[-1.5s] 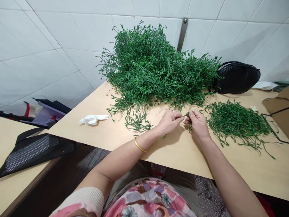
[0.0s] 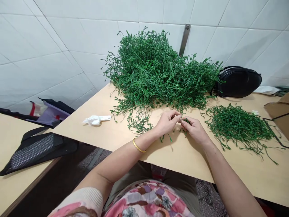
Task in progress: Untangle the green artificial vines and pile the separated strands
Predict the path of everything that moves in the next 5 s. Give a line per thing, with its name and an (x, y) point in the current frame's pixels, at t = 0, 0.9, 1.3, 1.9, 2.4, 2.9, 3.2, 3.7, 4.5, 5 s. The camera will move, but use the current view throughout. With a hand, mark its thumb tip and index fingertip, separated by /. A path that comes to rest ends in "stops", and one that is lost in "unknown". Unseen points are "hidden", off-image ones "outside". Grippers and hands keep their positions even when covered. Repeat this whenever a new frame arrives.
green artificial vine sprig: (180, 124) (173, 134) (171, 137) hidden hidden hidden hidden hidden hidden hidden
green artificial vine strand: hidden hidden hidden (176, 113) (178, 118) (180, 120) (181, 119) (180, 117) (178, 119) (178, 119)
left hand: (181, 117)/(181, 120) (179, 110)/(180, 116) (178, 110)/(174, 116) (170, 114)/(171, 116) (172, 111)/(172, 111) (179, 118)/(178, 119) (177, 119)/(175, 120) (180, 115)/(176, 118) (180, 115)/(176, 118) (177, 116)/(175, 118)
right hand: (180, 120)/(181, 126) (197, 114)/(196, 113) (181, 139)/(178, 136) (197, 105)/(198, 100) (180, 115)/(180, 116) (180, 112)/(182, 117) (181, 114)/(181, 116) (180, 114)/(181, 119) (179, 115)/(178, 116) (176, 116)/(176, 119)

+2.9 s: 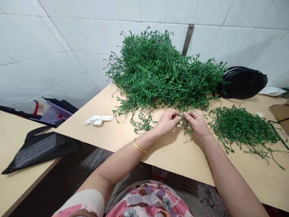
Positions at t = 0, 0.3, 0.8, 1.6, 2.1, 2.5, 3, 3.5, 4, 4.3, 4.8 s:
green artificial vine strand: (183, 121) (184, 120) (183, 118) (181, 120) (181, 120) (183, 119) (180, 158) (131, 172) (181, 107) (179, 115) (181, 116)
left hand: (182, 119)/(181, 120) (180, 121)/(178, 121) (183, 117)/(179, 120) (183, 116)/(179, 119) (180, 117)/(177, 119) (185, 116)/(176, 118) (180, 157)/(170, 156) (161, 152)/(150, 159) (182, 106)/(180, 108) (181, 113)/(180, 110) (185, 115)/(181, 117)
right hand: (183, 114)/(185, 118) (184, 116)/(184, 118) (183, 116)/(183, 120) (182, 116)/(180, 117) (179, 117)/(179, 120) (183, 109)/(184, 117) (190, 158)/(194, 168) (231, 178)/(226, 184) (217, 121)/(213, 123) (179, 114)/(179, 114) (185, 112)/(185, 114)

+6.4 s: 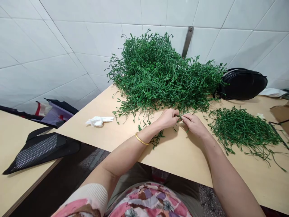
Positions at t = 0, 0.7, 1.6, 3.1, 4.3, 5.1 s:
green artificial vine strand: (180, 118) (185, 117) (183, 113) hidden hidden hidden
small tangle of green vines: (155, 137) (162, 138) (160, 140) (160, 136) (163, 141) (164, 141)
left hand: (178, 118)/(177, 122) (189, 117)/(183, 117) (182, 118)/(180, 118) (177, 115)/(177, 113) (184, 116)/(178, 116) (179, 112)/(174, 115)
right hand: (180, 117)/(182, 123) (187, 105)/(190, 115) (179, 115)/(179, 118) (225, 121)/(231, 123) (179, 120)/(178, 123) (215, 115)/(212, 117)

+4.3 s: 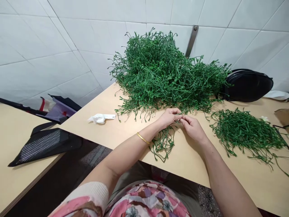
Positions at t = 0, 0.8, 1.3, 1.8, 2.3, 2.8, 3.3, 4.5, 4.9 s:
small tangle of green vines: (164, 140) (165, 140) (164, 141) (181, 125) (184, 123) (183, 122) (181, 125) (177, 129) (177, 130)
left hand: (186, 116)/(180, 116) (181, 112)/(176, 115) (182, 114)/(181, 115) (188, 116)/(184, 113) (187, 115)/(182, 110) (182, 115)/(184, 112) (181, 114)/(183, 113) (181, 113)/(174, 115) (183, 114)/(176, 115)
right hand: (180, 120)/(180, 123) (218, 115)/(215, 117) (183, 122)/(181, 126) (200, 105)/(197, 114) (203, 104)/(199, 111) (205, 105)/(199, 112) (181, 116)/(187, 106) (194, 112)/(189, 110) (187, 112)/(187, 119)

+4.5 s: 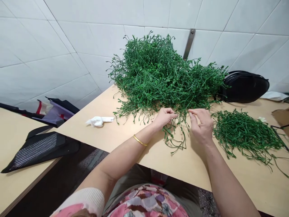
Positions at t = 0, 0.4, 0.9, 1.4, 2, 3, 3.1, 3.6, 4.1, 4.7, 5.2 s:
small tangle of green vines: (176, 131) (176, 132) (175, 134) (175, 133) (176, 133) (176, 135) (176, 135) (176, 137) (175, 137) stops
left hand: (180, 115)/(173, 117) (181, 116)/(175, 117) (178, 114)/(177, 116) (178, 115)/(177, 116) (180, 116)/(177, 116) (181, 117)/(180, 118) (182, 117)/(178, 118) (178, 117)/(178, 117) (179, 120)/(175, 119) (181, 117)/(180, 120) (184, 118)/(177, 121)
right hand: (192, 114)/(188, 112) (185, 114)/(186, 120) (179, 120)/(180, 122) (185, 114)/(181, 120) (183, 116)/(184, 121) (183, 120)/(187, 120) (183, 120)/(187, 119) (182, 116)/(183, 118) (184, 122)/(185, 115) (182, 119)/(180, 121) (180, 120)/(181, 123)

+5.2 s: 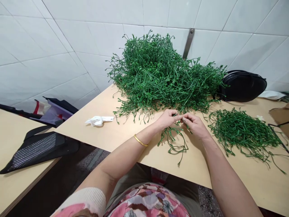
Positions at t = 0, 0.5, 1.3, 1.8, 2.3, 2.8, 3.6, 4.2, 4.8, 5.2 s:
small tangle of green vines: (174, 137) (174, 138) (175, 137) (175, 137) (175, 137) (175, 138) (177, 136) (179, 136) (179, 136) (179, 134)
green artificial vine strand: (186, 124) (190, 120) (187, 122) (187, 121) (186, 120) (186, 120) (216, 110) (238, 124) hidden hidden
left hand: (184, 117)/(177, 120) (186, 118)/(178, 121) (183, 118)/(180, 120) (182, 120)/(180, 121) (181, 119)/(179, 122) (181, 119)/(179, 123) (181, 114)/(179, 119) (179, 117)/(178, 114) (177, 117)/(174, 114) (177, 117)/(176, 113)
right hand: (181, 119)/(181, 122) (182, 114)/(185, 119) (180, 121)/(180, 119) (182, 118)/(183, 117) (180, 120)/(182, 120) (183, 121)/(187, 119) (216, 106)/(214, 114) (239, 118)/(244, 119) (178, 117)/(175, 117) (192, 113)/(188, 113)

